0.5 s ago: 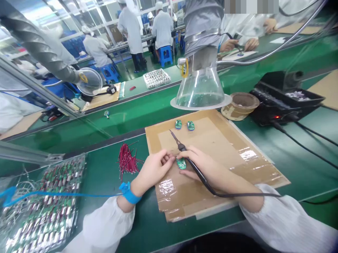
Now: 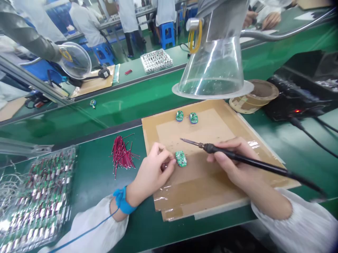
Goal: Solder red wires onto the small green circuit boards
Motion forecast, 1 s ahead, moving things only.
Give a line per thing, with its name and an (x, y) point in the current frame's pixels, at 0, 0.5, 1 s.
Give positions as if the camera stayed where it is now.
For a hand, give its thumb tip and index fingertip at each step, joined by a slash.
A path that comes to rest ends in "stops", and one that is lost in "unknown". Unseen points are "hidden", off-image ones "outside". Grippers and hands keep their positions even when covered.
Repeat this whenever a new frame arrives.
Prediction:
black soldering iron: (227, 153) (226, 162) (223, 165)
right hand: (215, 154)/(218, 148) (215, 160)/(216, 160) (210, 164)/(211, 163)

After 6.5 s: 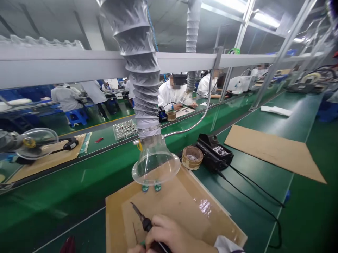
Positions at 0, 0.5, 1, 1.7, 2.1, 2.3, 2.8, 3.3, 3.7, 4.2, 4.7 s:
black soldering iron: (152, 232) (165, 240) (184, 215) (182, 219) (182, 220) (184, 217) (185, 216) (182, 220) stops
short red wire: (135, 233) (134, 231) (135, 228) (135, 225) stops
small silver component with leads: hidden hidden outside (131, 251) (131, 251) (132, 251) (130, 248) (131, 249) stops
right hand: outside/(148, 251) (150, 246)/(150, 248) (176, 219)/(176, 214) (173, 222)/(174, 224) (173, 226)/(174, 226) (176, 217)/(178, 220) (177, 215)/(179, 219) (174, 222)/(175, 224) stops

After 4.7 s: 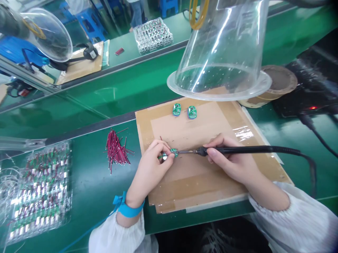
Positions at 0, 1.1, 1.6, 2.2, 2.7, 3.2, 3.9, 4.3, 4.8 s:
black soldering iron: (221, 150) (241, 133) (207, 130) (185, 153) (187, 154) (214, 144) (212, 156) stops
small green circuit board: (173, 153) (172, 157) (88, 95) (71, 94) stops
small green circuit board: (192, 112) (192, 112) (193, 122) (174, 150) (173, 152) (173, 150) stops
small silver component with leads: (164, 157) (162, 160) (120, 133) (69, 101) stops
left hand: (172, 155)/(171, 157) (170, 156)/(169, 158) (108, 126)/(102, 105) (125, 131)/(127, 132) (164, 154)/(169, 155) (166, 157)/(168, 157) (167, 159)/(166, 163) (166, 157)/(165, 163) (166, 156)/(163, 162)
right hand: (208, 151)/(208, 150) (225, 127)/(217, 123) (194, 129)/(189, 120) (175, 156)/(171, 146) (177, 157)/(170, 144) (201, 146)/(205, 135) (202, 155)/(200, 153) (201, 157)/(200, 153) (199, 157)/(199, 154)

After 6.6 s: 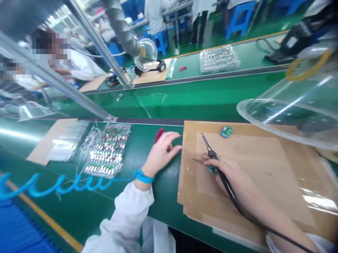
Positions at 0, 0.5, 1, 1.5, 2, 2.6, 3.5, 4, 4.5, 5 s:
black soldering iron: (219, 171) (223, 167) (225, 167) (236, 167) (242, 167) (244, 168) (239, 174) (242, 175) (250, 174) (251, 171)
small green circuit board: (212, 169) (209, 165) (210, 165) (210, 164) (211, 164) (211, 164) (220, 163) (220, 163) (223, 168) (223, 168)
small green circuit board: hidden hidden hidden hidden hidden (212, 109) (212, 109) (212, 109) (212, 109) (185, 108)
short red wire: (198, 161) (204, 153) (205, 153) (207, 151) (208, 151) (208, 151) (213, 151) (213, 151) (221, 155) (221, 155)
small silver component with leads: hidden (109, 159) (96, 162) (191, 144) (179, 142) (173, 138) hidden hidden hidden hidden
left hand: (175, 147)/(177, 139) (117, 157)/(115, 154) (102, 154)/(103, 151) (197, 149)/(202, 149) (178, 141)/(179, 141) (173, 139)/(176, 138) (216, 170)/(216, 171) (216, 165)/(213, 169) (181, 108)/(176, 107) (181, 111)/(177, 110)
right hand: (217, 173)/(207, 163) (214, 170)/(209, 161) (213, 169)/(209, 160) (222, 165)/(221, 157) (227, 162)/(225, 156) (231, 161)/(227, 157) (223, 171)/(222, 172) (224, 171)/(222, 171) (234, 166)/(229, 167) (239, 163)/(233, 164)

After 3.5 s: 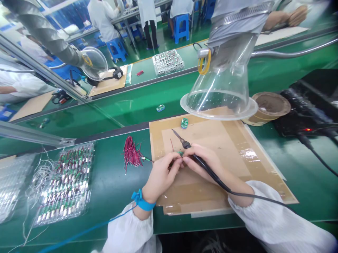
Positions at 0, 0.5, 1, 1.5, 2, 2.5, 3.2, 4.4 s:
black soldering iron: (196, 157) (199, 158) (203, 155) (204, 152) (208, 152) (198, 156) (198, 161) (224, 159)
small green circuit board: (161, 108) (161, 108) (161, 108) (140, 112) (170, 138) stops
small silver component with leads: hidden hidden hidden hidden hidden hidden (167, 163) (173, 159)
left hand: (180, 160)/(182, 161) (178, 156)/(178, 161) (142, 112)/(138, 112) (145, 115)/(141, 114) (166, 140)/(164, 137) (175, 155)/(174, 158) (178, 158)/(178, 163) (178, 158)/(178, 161)
right hand: (185, 159)/(184, 161) (186, 159)/(184, 160) (190, 152)/(188, 154) (194, 148)/(191, 151) (196, 148)/(192, 145) (185, 158)/(182, 152) (186, 160)/(186, 161) (212, 156)/(214, 160)

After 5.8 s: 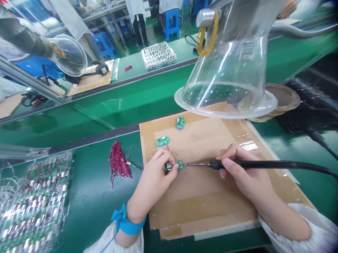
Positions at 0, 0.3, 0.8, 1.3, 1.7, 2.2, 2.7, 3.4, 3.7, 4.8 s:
black soldering iron: (232, 164) (234, 164) (235, 166) (233, 168) (231, 169) (235, 167) (238, 161) (234, 158) (213, 162) (188, 167)
small green circuit board: (178, 166) (178, 166) (178, 166) (178, 166) (178, 166) (179, 166) (177, 166) (133, 123) (121, 106) (121, 106)
small green circuit board: (162, 141) (162, 141) (162, 141) (162, 141) (162, 141) (162, 141) (162, 141) (162, 141) (162, 141) (175, 163)
short red wire: (168, 148) (168, 148) (168, 148) (168, 148) (168, 148) (168, 148) (168, 148) (122, 117) hidden hidden
small silver component with leads: (168, 167) (168, 166) (168, 168) (168, 167) (168, 168) (168, 168) (168, 168) (122, 131) (115, 114) (115, 114)
left hand: (176, 165)/(175, 167) (175, 164)/(175, 167) (177, 167)/(175, 171) (178, 170)/(177, 171) (177, 169)/(176, 172) (178, 169)/(176, 172) (177, 169)/(176, 171) (127, 141)/(125, 122) (130, 154)/(127, 155) (167, 171)/(170, 172)
right hand: (223, 157)/(225, 164) (225, 157)/(226, 163) (222, 160)/(223, 165) (219, 163)/(221, 167) (216, 165)/(218, 167) (222, 161)/(223, 165) (228, 157)/(228, 158) (222, 156)/(215, 152) (198, 164)/(195, 159) (178, 172)/(173, 163)

